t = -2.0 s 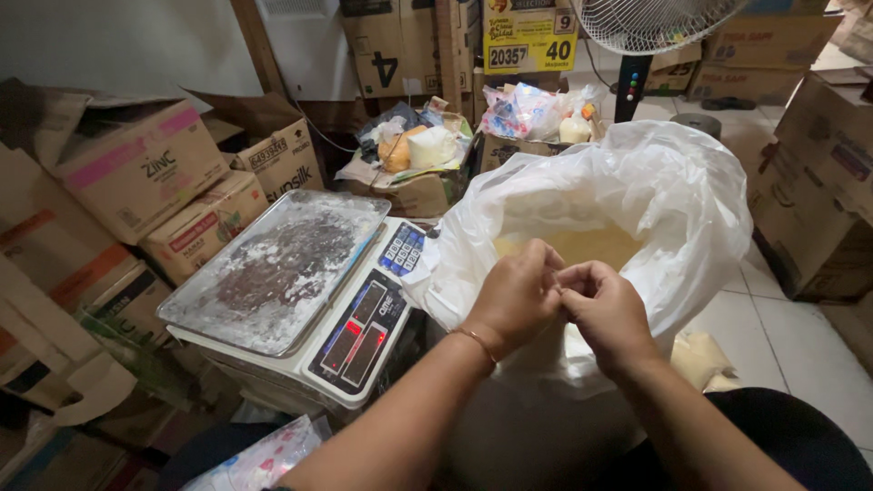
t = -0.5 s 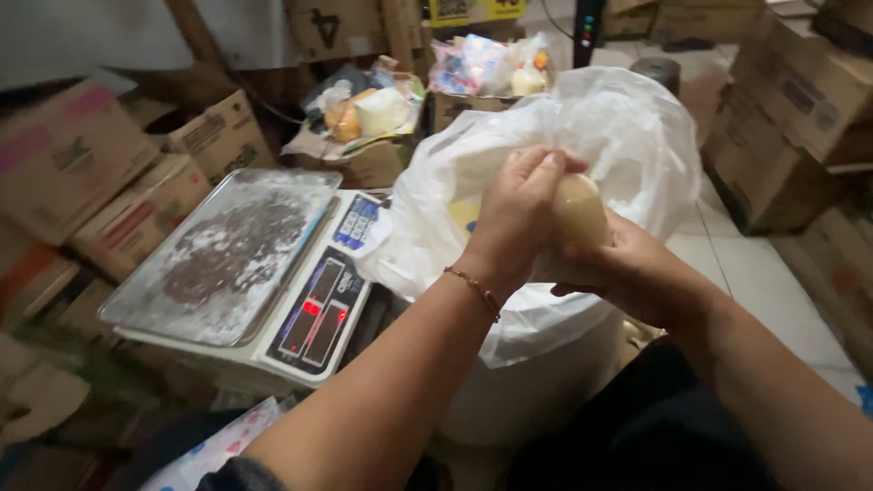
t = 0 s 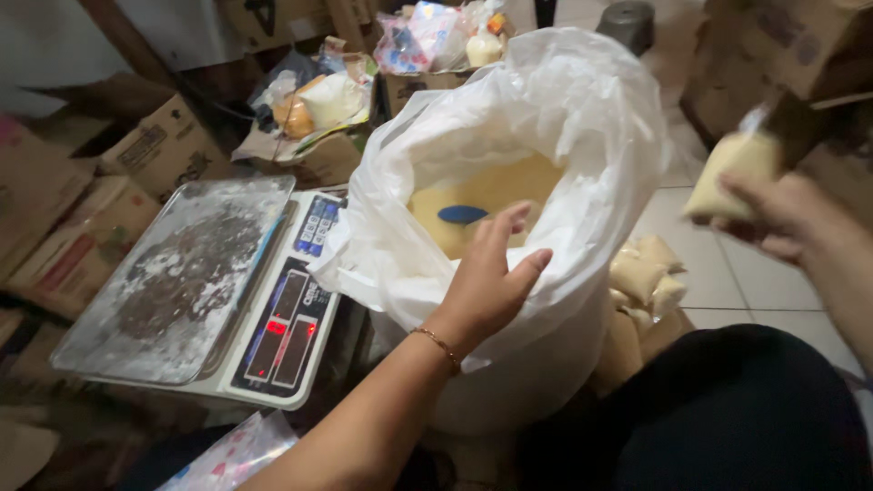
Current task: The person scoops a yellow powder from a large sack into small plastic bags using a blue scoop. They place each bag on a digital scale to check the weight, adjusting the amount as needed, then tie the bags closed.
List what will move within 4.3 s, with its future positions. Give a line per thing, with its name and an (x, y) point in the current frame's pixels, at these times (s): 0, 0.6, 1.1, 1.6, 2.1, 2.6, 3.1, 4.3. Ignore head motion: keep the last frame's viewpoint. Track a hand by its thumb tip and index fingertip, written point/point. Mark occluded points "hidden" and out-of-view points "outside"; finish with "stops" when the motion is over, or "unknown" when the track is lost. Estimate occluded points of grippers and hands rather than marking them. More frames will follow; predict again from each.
open small clear plastic bag: hidden hidden hidden hidden hidden (248, 443) (311, 346) (271, 386)
printed packet of plastic bags: (232, 457) (232, 457) (232, 457) (232, 457) (232, 457) outside outside outside
left hand: (545, 257)/(525, 206) (501, 285)/(487, 247) (496, 291)/(479, 253) (322, 308)/(299, 262) (124, 489)/(127, 466) (190, 431)/(204, 419) (239, 418)/(248, 409) (238, 332)/(259, 341)
right hand: (721, 179)/(726, 194) (611, 263)/(613, 264) unknown

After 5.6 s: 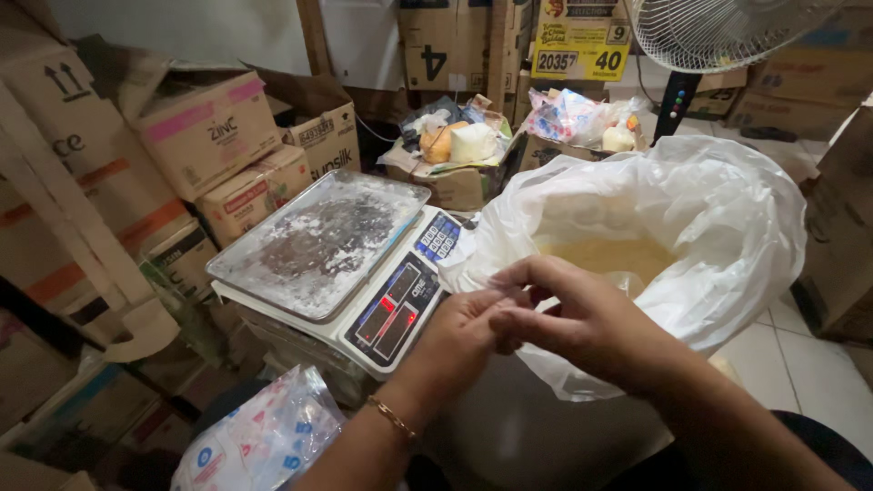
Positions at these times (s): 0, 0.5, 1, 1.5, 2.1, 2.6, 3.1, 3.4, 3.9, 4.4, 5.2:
open small clear plastic bag: (507, 303) (521, 319) (492, 363) (499, 378) (522, 362) (533, 400) (503, 422) (512, 414) (499, 424) (520, 414) (506, 406)
clear plastic cup: (618, 284) (618, 284) (618, 284) (618, 284) (618, 284) (618, 284) (618, 284) (618, 284) (618, 284) (608, 285) (595, 286)
left hand: (514, 302)/(523, 327) (518, 299)/(524, 356) (478, 315)/(472, 293) (494, 328)/(495, 327) (513, 359)/(520, 320) (514, 368)/(525, 365) (508, 359)/(505, 366) (502, 357)/(513, 357) (496, 364)/(506, 368) (490, 363)/(518, 367) (468, 354)/(492, 359)
right hand: (508, 318)/(501, 299) (520, 303)/(522, 288) (524, 361)/(490, 330) (516, 395)/(509, 390) (524, 370)/(523, 371) (542, 384)/(527, 364) (534, 426)/(520, 431) (528, 397)/(523, 392) (520, 408)/(506, 407) (571, 276)/(546, 218) (602, 294)/(623, 282)

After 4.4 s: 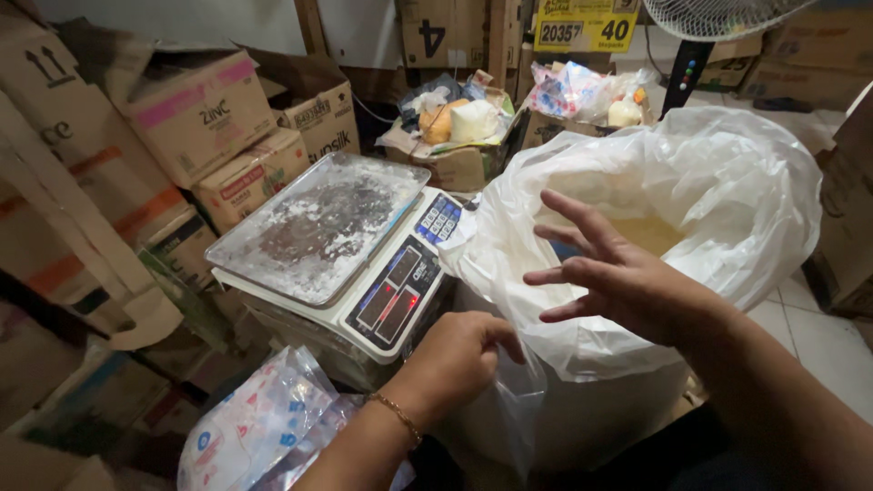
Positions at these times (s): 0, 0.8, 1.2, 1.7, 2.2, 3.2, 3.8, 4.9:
open small clear plastic bag: (518, 402) (503, 390) (492, 373) (493, 353) (527, 210) (593, 245) (586, 246) (569, 242)
clear plastic cup: (600, 266) (593, 264) (582, 258) (591, 241) (604, 218) (696, 163) (681, 146) (630, 273)
left hand: (487, 350)/(516, 353) (465, 341)/(490, 345) (453, 339)/(479, 340) (456, 312)/(481, 308) (516, 147)/(533, 144) (599, 185)/(600, 194) (594, 184)/(600, 188) (580, 184)/(577, 198)
right hand: (571, 259)/(544, 197) (603, 274)/(625, 260) (583, 240)/(580, 254) (527, 270)/(529, 280) (622, 233)/(617, 226) (713, 173)/(719, 117) (688, 152)/(689, 101) (607, 213)/(602, 207)

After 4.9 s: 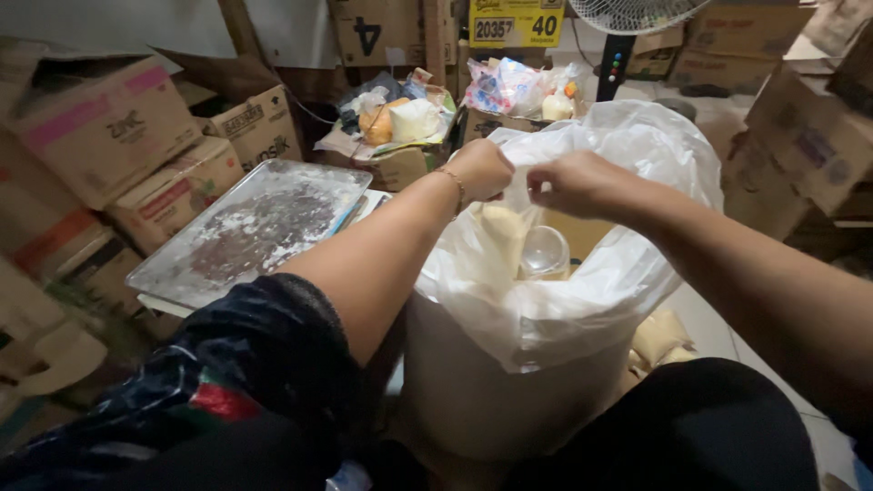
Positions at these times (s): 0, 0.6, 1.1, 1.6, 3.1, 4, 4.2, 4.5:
open small clear plastic bag: (499, 232) (542, 201) (562, 183) (527, 168) (279, 235) (263, 244) stops
left hand: (509, 173)/(507, 188) (528, 150)/(515, 142) (566, 227)/(575, 217) (559, 211)/(498, 157) (255, 263)/(199, 212) (159, 470)/(156, 467) (150, 470)/(146, 466) (153, 462)/(149, 453)
right hand: (533, 201)/(529, 195) (560, 125)/(553, 136) (572, 71)/(564, 88) (531, 73)/(527, 82) (309, 195)/(320, 198) (190, 233)/(190, 214) (216, 223)/(215, 205) (207, 229)/(207, 215)

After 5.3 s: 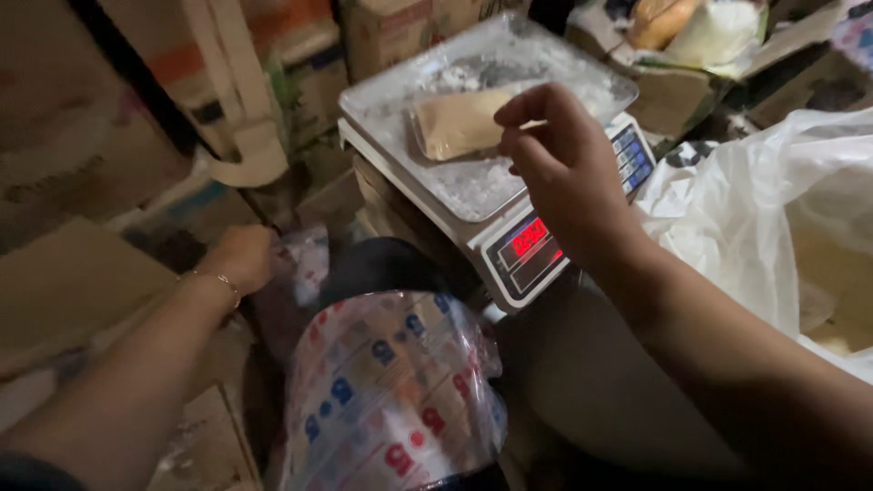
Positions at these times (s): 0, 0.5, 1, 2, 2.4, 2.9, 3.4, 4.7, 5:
open small clear plastic bag: (461, 123) (461, 123) (461, 123) (461, 123) (461, 123) (461, 123) (481, 131) (472, 127) (470, 127)
blue plastic scoop: hidden hidden (792, 310) hidden hidden (777, 243) (810, 150) (562, 122) (560, 128)
printed packet of plastic bags: (297, 280) (222, 166) (233, 222) (433, 405) stops
left hand: (275, 261)/(272, 252) (103, 71)/(141, 73) (311, 31)/(367, 11) (521, 363)/(527, 345) (561, 268)/(570, 252) (519, 225)/(529, 203) (448, 158)/(442, 122) (446, 153)/(428, 118) (445, 152)/(428, 116)
right hand: (511, 137)/(509, 121) (796, 197)/(789, 184) (842, 293)/(839, 281) (765, 302)/(776, 298) (760, 312)/(753, 306) (830, 277)/(834, 271) (786, 132)/(783, 131) (630, 121)/(621, 126) (623, 145)/(611, 150)

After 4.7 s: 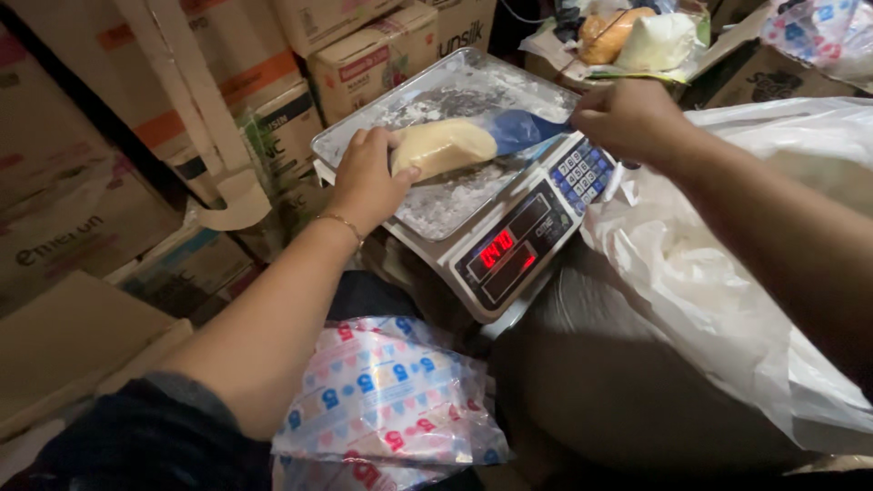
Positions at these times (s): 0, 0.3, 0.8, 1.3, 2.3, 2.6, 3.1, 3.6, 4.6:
blue plastic scoop: (521, 131) (520, 137) (550, 128) (655, 81) outside outside (847, 250) (720, 123) (561, 111)
left hand: (415, 172)/(394, 143) (414, 172)/(394, 141) (414, 171)/(394, 141) (409, 161)/(386, 129) (730, 365)/(775, 319) (711, 373)/(753, 327) (700, 382)/(732, 335) (688, 359)/(706, 308) (651, 337)/(656, 285)
right hand: (585, 121)/(580, 127) (583, 144)/(574, 151) (613, 151)/(597, 154) (722, 133)/(704, 140) outside outside outside (834, 154)/(805, 180) (640, 102)/(635, 125)

